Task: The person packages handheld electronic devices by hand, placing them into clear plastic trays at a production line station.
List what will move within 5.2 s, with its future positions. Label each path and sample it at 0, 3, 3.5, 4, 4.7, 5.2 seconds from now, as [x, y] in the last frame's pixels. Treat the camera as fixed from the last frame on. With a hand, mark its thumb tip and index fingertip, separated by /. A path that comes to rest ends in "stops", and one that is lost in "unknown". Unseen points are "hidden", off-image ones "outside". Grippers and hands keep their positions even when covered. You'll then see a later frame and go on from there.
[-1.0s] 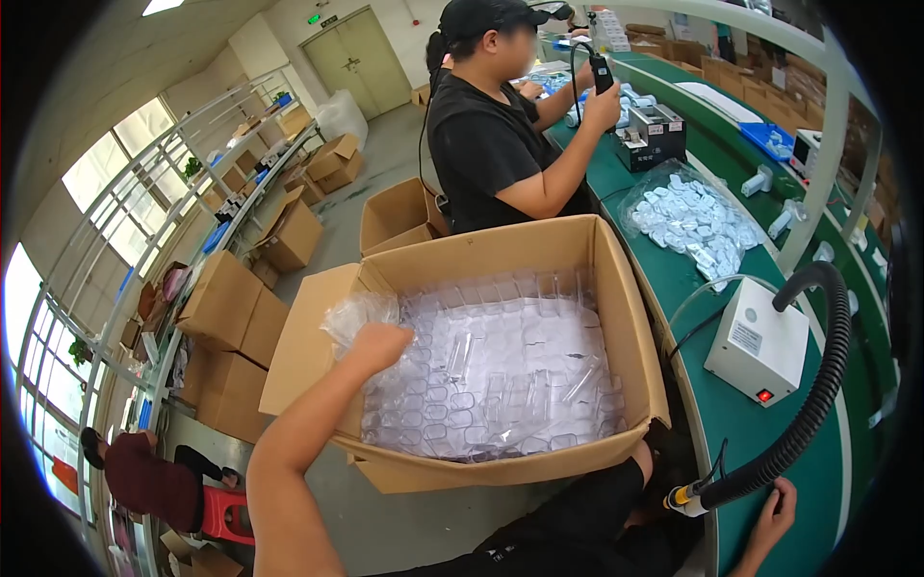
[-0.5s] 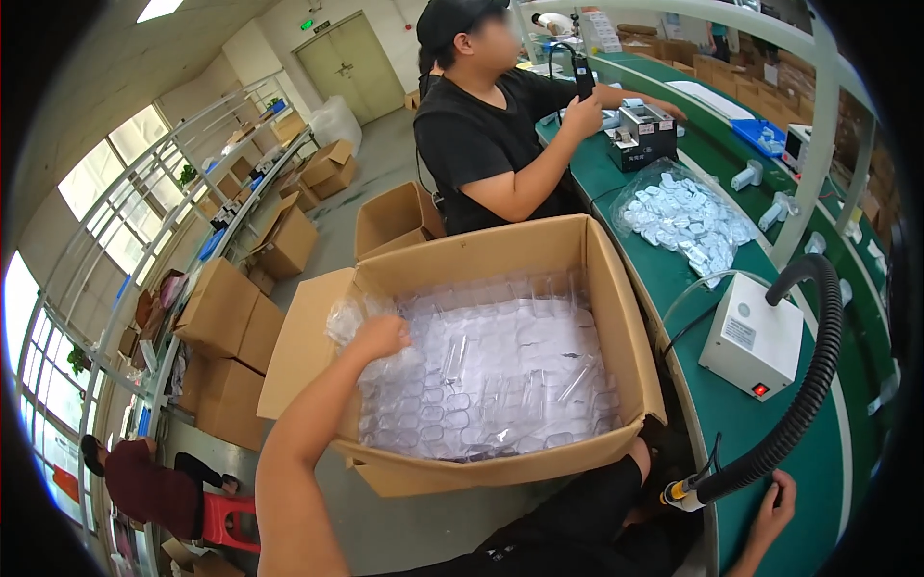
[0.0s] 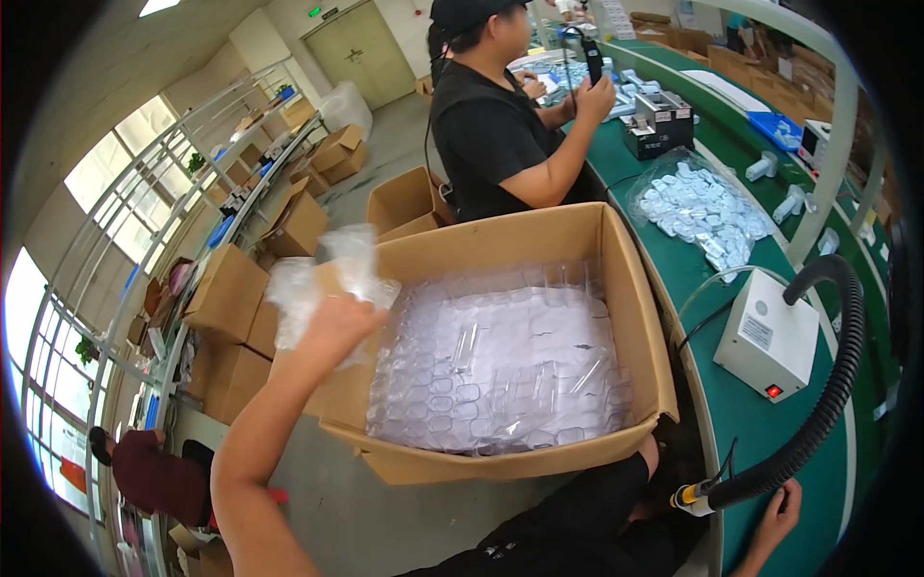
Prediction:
crumpled clear plastic film: [329, 283] [363, 361] [356, 351] [337, 330] [332, 340] [343, 354]
left hand: [364, 325]/[373, 318] [402, 374]/[403, 365] [383, 337]/[379, 332] [374, 323]/[378, 321] [376, 355]/[375, 351] [393, 352]/[390, 345]

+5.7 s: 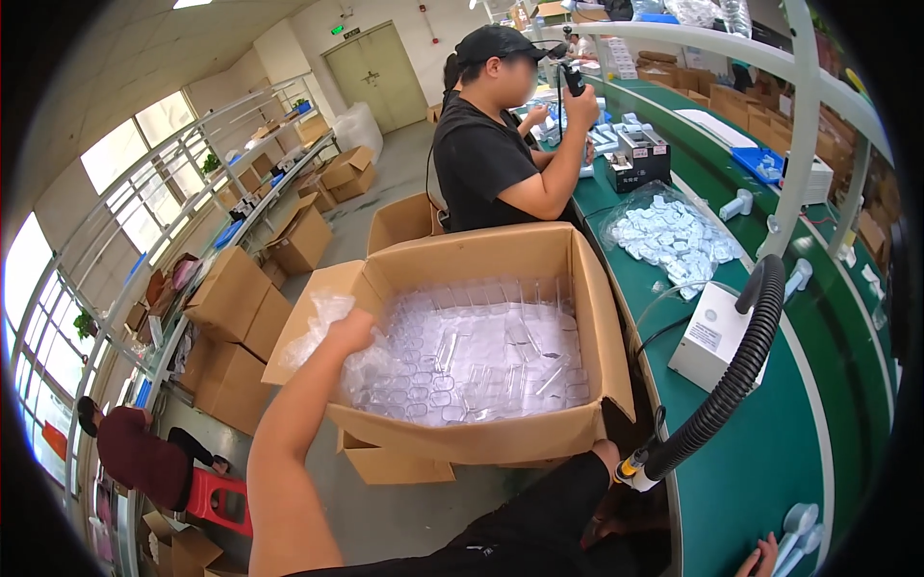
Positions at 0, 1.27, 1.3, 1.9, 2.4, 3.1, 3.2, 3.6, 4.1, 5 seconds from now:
crumpled clear plastic film: [339, 343] [327, 322] [326, 329] [333, 337] [336, 322] [337, 364] [344, 357] [353, 355] [341, 335] [339, 365]
left hand: [366, 342]/[372, 334] [359, 313]/[354, 313] [362, 328]/[356, 327] [372, 345]/[373, 341] [346, 306]/[347, 297] [380, 382]/[384, 372] [382, 378]/[384, 368] [373, 347]/[371, 340] [349, 319]/[344, 315] [372, 360]/[370, 353]

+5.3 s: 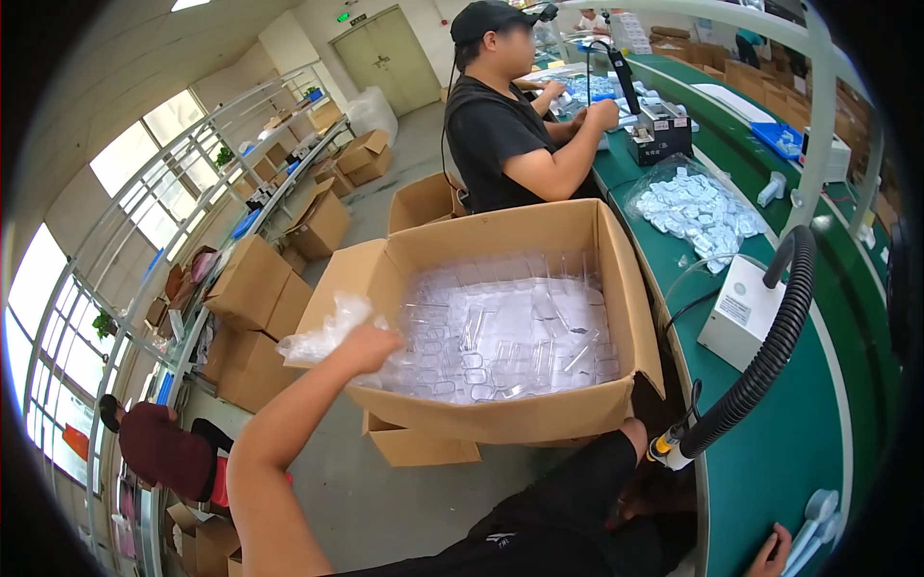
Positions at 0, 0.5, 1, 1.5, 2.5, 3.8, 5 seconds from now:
crumpled clear plastic film: [339, 336] [356, 349] [344, 315] [352, 350] [357, 354] [345, 343] [341, 334]
left hand: [380, 354]/[389, 349] [405, 368]/[404, 353] [371, 314]/[370, 308] [398, 380]/[403, 369] [402, 380]/[405, 366] [380, 370]/[385, 363] [396, 371]/[409, 332]

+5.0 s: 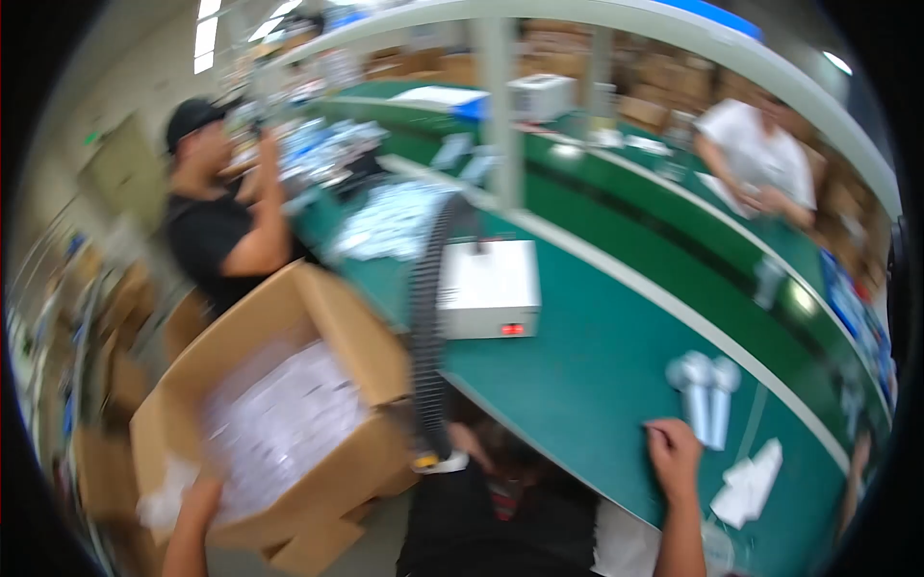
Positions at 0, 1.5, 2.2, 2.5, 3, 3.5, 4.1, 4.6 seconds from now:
crumpled clear plastic film: [173, 493] [214, 437] [241, 449] [240, 461] [347, 543] outside [554, 538] [571, 514]
light blue handheld fan: [768, 281] [758, 278] [767, 295] [755, 373] [755, 416] [749, 405] stops
left hand: [233, 501]/[220, 461] [206, 428]/[205, 420] [190, 420]/[193, 408] [203, 436]/[202, 417] [321, 561]/[333, 549] [533, 543]/[554, 532] [569, 525]/[593, 507] [575, 515]/[582, 496]
right hand: [657, 433]/[654, 428] [748, 296]/[761, 279] [777, 318]/[772, 310] [759, 410]/[767, 382] [772, 468]/[771, 436] [617, 566]/[548, 514] [531, 524]/[539, 505] [565, 525]/[568, 514]

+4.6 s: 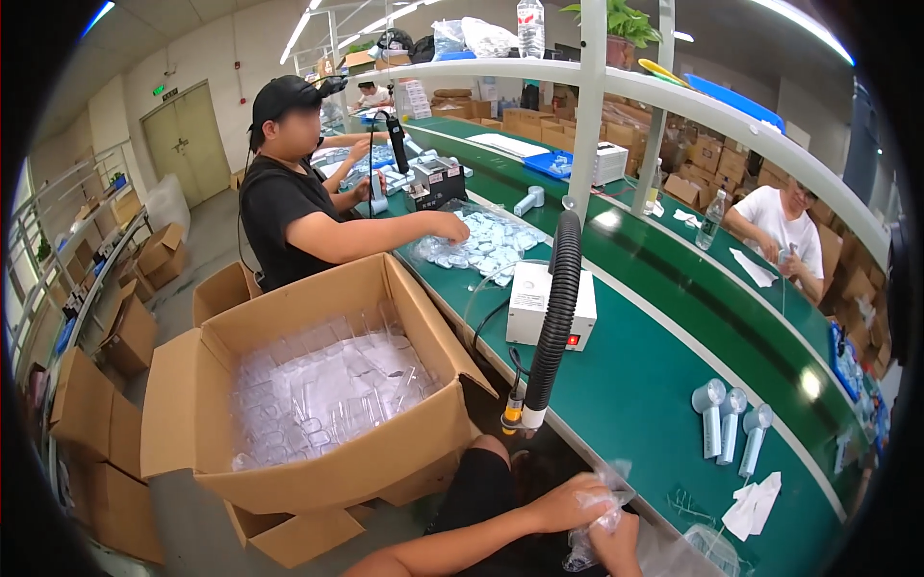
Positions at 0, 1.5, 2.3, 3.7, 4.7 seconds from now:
crumpled clear plastic film: [599, 512] [562, 527] [579, 499] [581, 540] outside
left hand: [605, 510]/[611, 495] [569, 526]/[584, 513] [560, 482]/[585, 472] [574, 539]/[578, 531] outside/[643, 570]
right hand: [593, 523]/[595, 516] [560, 553]/[575, 544] [598, 526]/[605, 524] [563, 558]/[563, 555] [602, 559]/[593, 547]

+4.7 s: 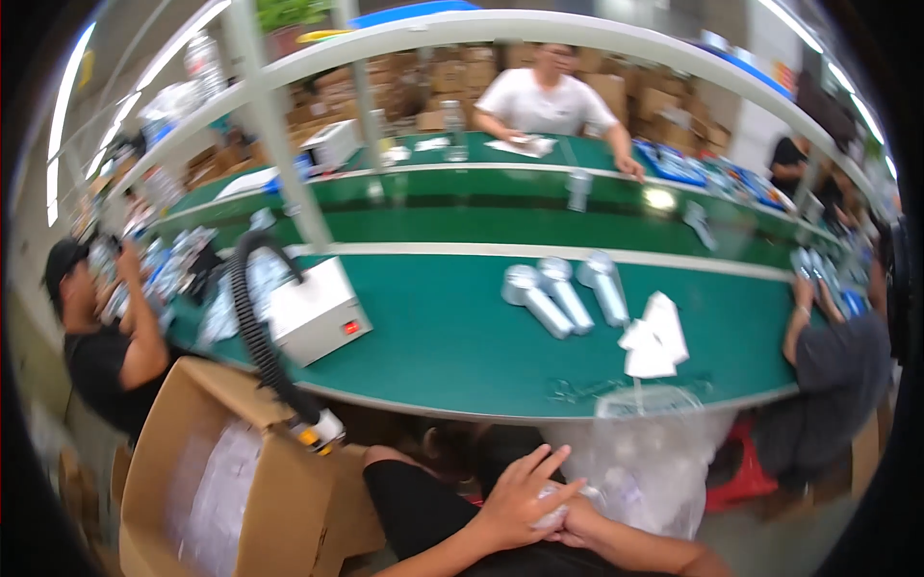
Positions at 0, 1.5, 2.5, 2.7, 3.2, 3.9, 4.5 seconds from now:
light blue handheld fan: [533, 297] [540, 294] [576, 286] [544, 368] [402, 449] [476, 436] [433, 445]
clear plastic cover: hidden hidden [266, 542] [387, 477] [373, 501] [410, 483] [439, 477]
left hand: [564, 510]/[583, 479] [284, 525]/[274, 514] [283, 537]/[265, 504] [389, 473]/[379, 446] [386, 498]/[363, 475] [388, 484]/[378, 469] [448, 482]/[429, 453]
right hand: [542, 490]/[526, 484] [562, 308]/[562, 290] [583, 314]/[585, 296] [551, 394]/[540, 376] [402, 477]/[399, 460] [466, 462]/[461, 434] [448, 478]/[429, 431]

